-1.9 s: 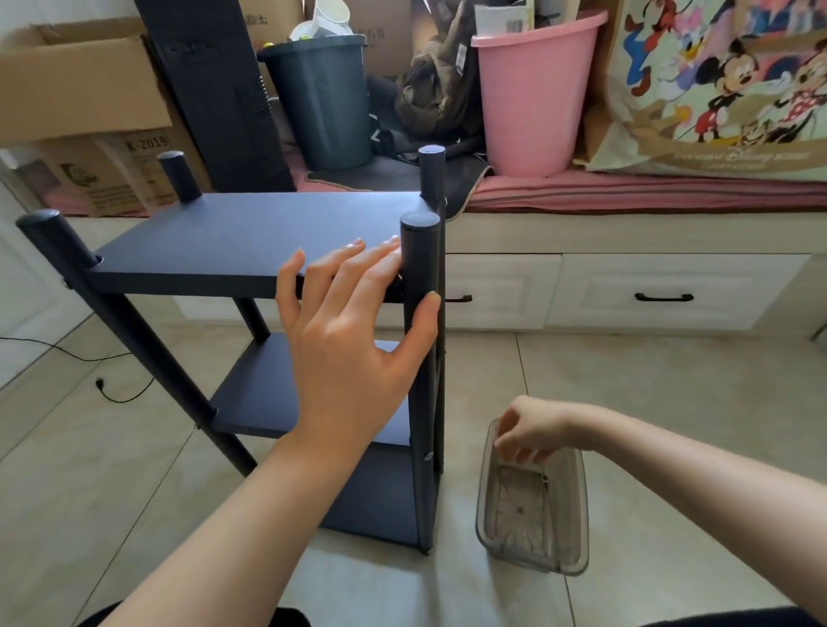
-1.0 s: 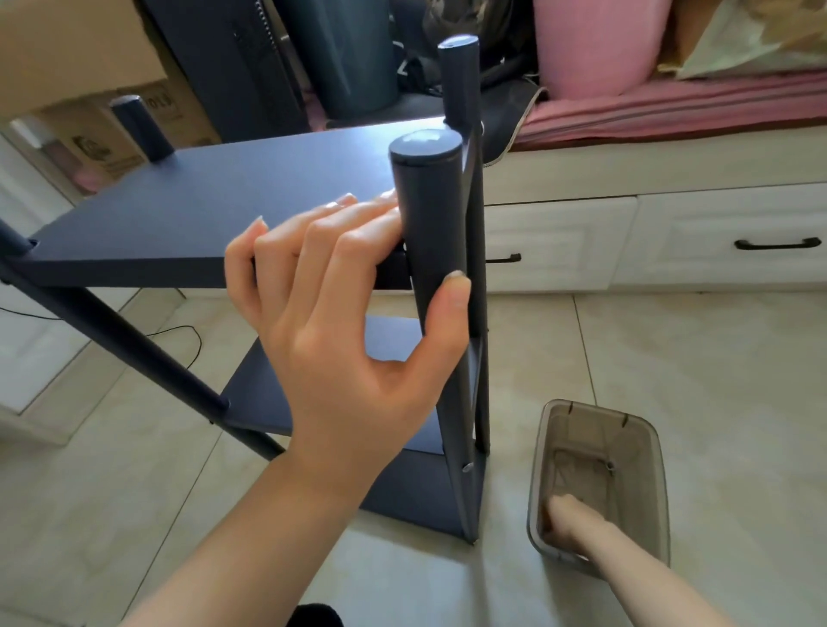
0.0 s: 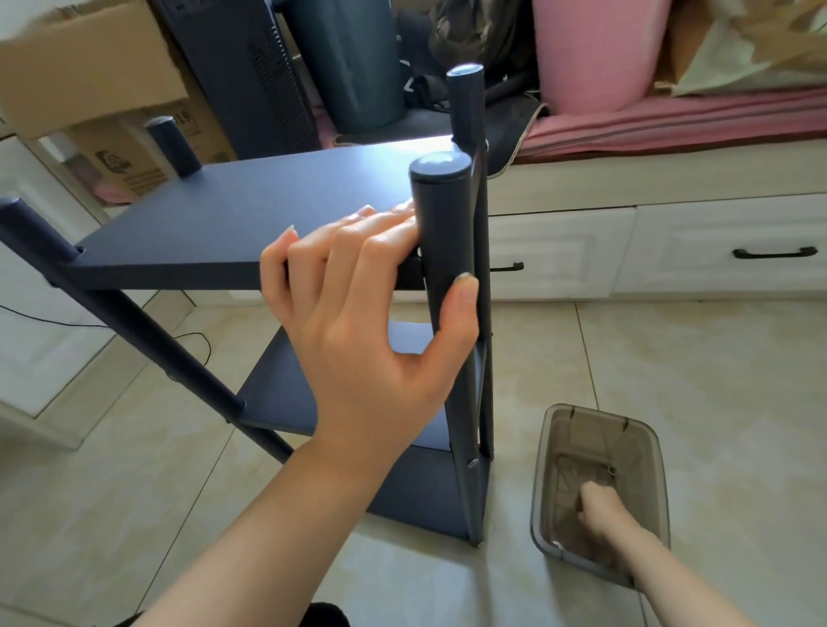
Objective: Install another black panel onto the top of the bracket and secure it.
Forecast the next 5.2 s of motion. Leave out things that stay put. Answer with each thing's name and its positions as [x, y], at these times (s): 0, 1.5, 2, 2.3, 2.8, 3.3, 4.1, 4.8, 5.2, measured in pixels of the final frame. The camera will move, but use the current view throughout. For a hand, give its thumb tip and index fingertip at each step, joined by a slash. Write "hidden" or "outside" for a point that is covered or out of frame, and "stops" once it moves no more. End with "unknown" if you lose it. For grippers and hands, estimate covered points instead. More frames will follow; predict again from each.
black three-tier shelf rack: [323, 368] [290, 369] [252, 376] [186, 409] [92, 468] [192, 458] [316, 433] [323, 444] [316, 442]
left hand: [452, 262]/[423, 242] [281, 220]/[261, 177] [46, 192]/[56, 158] outside outside outside [78, 572]/[56, 593] [117, 596]/[79, 625] [114, 575]/[83, 622]
right hand: [590, 509]/[583, 509] [360, 301]/[354, 321] [246, 270]/[245, 291] [122, 280]/[131, 298] outside [13, 392]/[28, 392] [169, 473]/[181, 472] [134, 451]/[158, 460] [96, 454]/[119, 459]

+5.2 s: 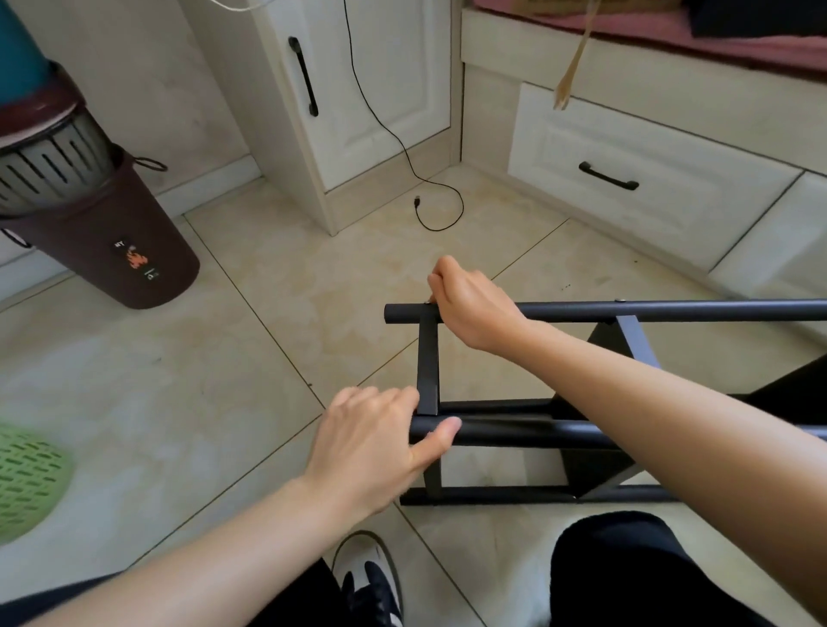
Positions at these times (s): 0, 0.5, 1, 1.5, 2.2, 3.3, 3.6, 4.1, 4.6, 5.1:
black three-tier shelf rack: [614, 401] [603, 393] [598, 385] [588, 379] [587, 378] [575, 375] stops
left hand: [453, 419]/[400, 431] [452, 449]/[394, 434] [446, 464]/[389, 425] [443, 460]/[397, 426] [444, 456]/[400, 426] [445, 439]/[405, 416] stops
right hand: [435, 274]/[443, 290] [425, 284]/[427, 301] [426, 287]/[427, 306] [424, 292]/[425, 311] [429, 282]/[423, 298] [435, 417]/[428, 414] [431, 418]/[423, 416] [429, 424]/[425, 428] [431, 412]/[425, 414] [425, 414]/[429, 421]

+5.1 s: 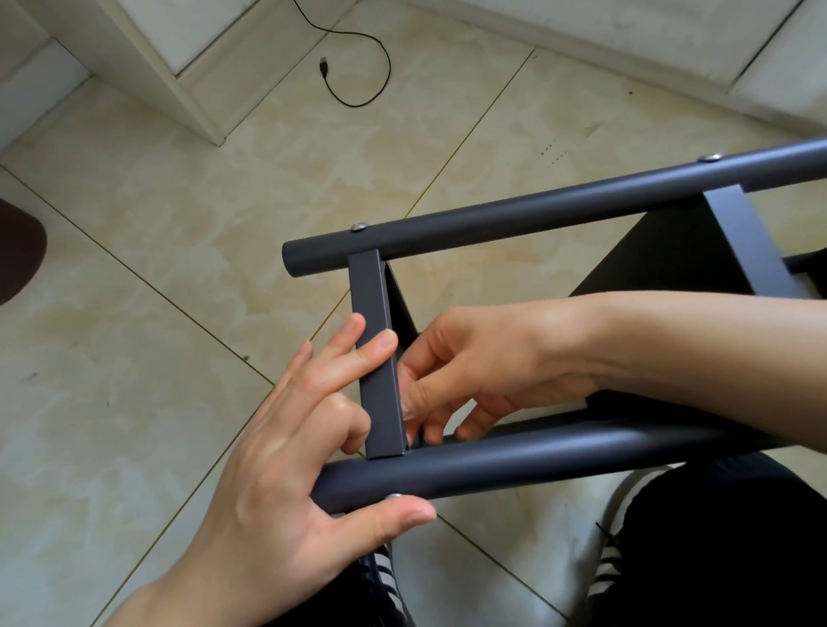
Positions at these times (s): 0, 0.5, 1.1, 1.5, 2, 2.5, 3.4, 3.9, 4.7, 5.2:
left hand: [434, 489]/[354, 454] [436, 489]/[355, 454] [434, 489]/[355, 453] [438, 496]/[391, 392] [437, 487]/[403, 373] stops
right hand: [392, 416]/[400, 432] [392, 424]/[405, 440] [384, 425]/[414, 450] [390, 428]/[401, 447] [397, 427]/[404, 447] [401, 428]/[412, 444] [395, 427]/[424, 442] [394, 424]/[420, 439] [383, 420]/[419, 445] [392, 433]/[418, 444]

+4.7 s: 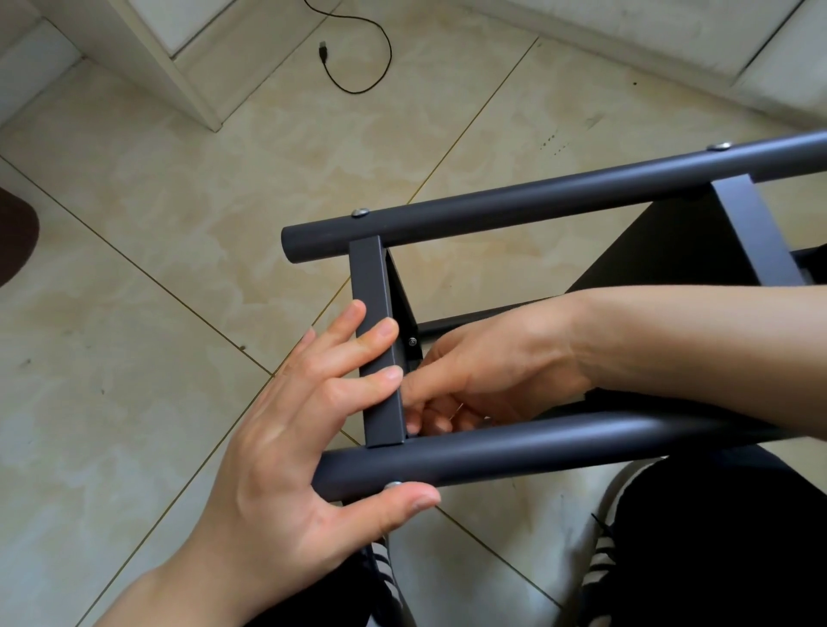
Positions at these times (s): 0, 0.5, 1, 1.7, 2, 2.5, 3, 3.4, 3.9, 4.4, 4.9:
black three-tier shelf rack: [669, 291] [671, 288] [675, 291] [703, 314] [745, 343] outside hidden hidden hidden hidden hidden
left hand: [437, 472]/[400, 363] [439, 471]/[402, 363] [437, 471]/[400, 363] [433, 473]/[403, 369] [437, 474]/[356, 321] [454, 361]/[374, 217] unknown
right hand: [382, 409]/[418, 434] [391, 422]/[417, 433] [392, 424]/[425, 439] [446, 421]/[474, 447] [460, 427]/[484, 454] [494, 341]/[494, 367] unknown

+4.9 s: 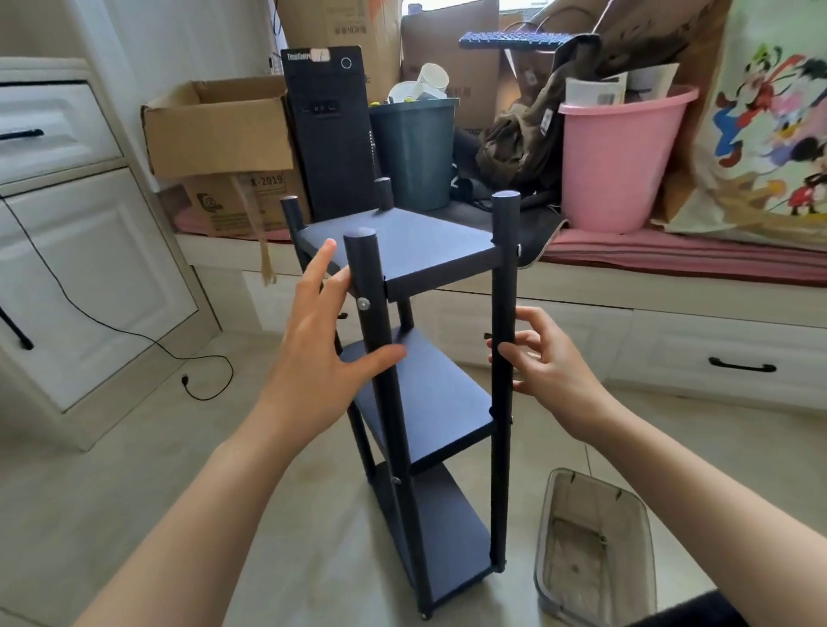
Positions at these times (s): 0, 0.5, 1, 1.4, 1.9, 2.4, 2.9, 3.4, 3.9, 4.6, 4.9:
black three-tier shelf rack: [420, 401] [470, 406] [462, 409] [466, 408] [463, 403] [466, 405] [472, 404] [471, 399] [468, 401] [461, 413] [457, 421]
small silver wrench: hidden hidden hidden hidden hidden hidden hidden hidden hidden [569, 508] [515, 444]
left hand: [401, 348]/[374, 258] [423, 372]/[409, 297] [416, 380]/[417, 365] [419, 398]/[417, 379] [414, 411]/[407, 385] [413, 408]/[410, 388] [417, 414]/[416, 392] [414, 412]/[413, 390] [414, 412]/[412, 396] [415, 429]/[414, 409] [418, 435]/[414, 416]
right hand: [500, 341]/[497, 315] [541, 403]/[544, 375] [529, 427]/[533, 403] [543, 545]/[566, 547] [531, 575]/[553, 549] [547, 576]/[553, 585] [555, 622]/[551, 606] [556, 600]/[542, 584] [571, 580]/[558, 579] [573, 504]/[560, 508] [520, 448]/[510, 447]

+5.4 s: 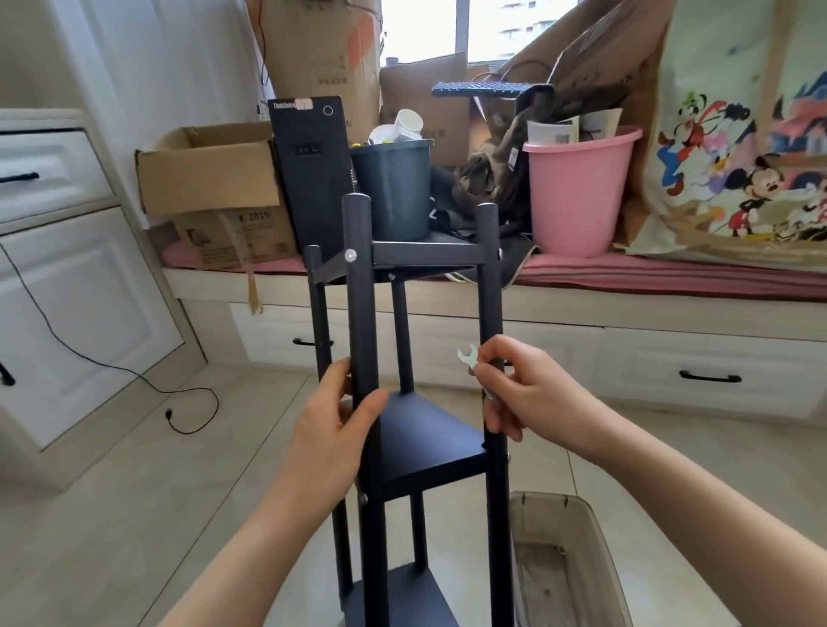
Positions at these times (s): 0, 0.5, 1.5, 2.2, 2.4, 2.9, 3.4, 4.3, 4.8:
black three-tier shelf rack: [420, 433] [440, 420] [463, 423] [466, 428] [465, 429] [469, 433] [465, 433] [446, 426] [448, 425]
small silver wrench: [476, 366] [440, 325] [453, 279] [467, 275] [463, 277] [462, 278] [460, 277] [433, 280] [435, 279]
left hand: [382, 386]/[387, 364] [410, 370]/[403, 345] [438, 380]/[431, 354] [438, 384]/[430, 352] [439, 386]/[434, 357] [439, 391]/[431, 354] [438, 394]/[431, 360] [410, 384]/[401, 348] [411, 384]/[400, 346]
right hand: [477, 366]/[480, 378] [454, 333]/[441, 335] [455, 292]/[447, 299] [466, 283]/[457, 283] [464, 283]/[456, 283] [461, 286]/[453, 294] [450, 283]/[446, 300] [440, 297]/[428, 312] [442, 291]/[435, 312]

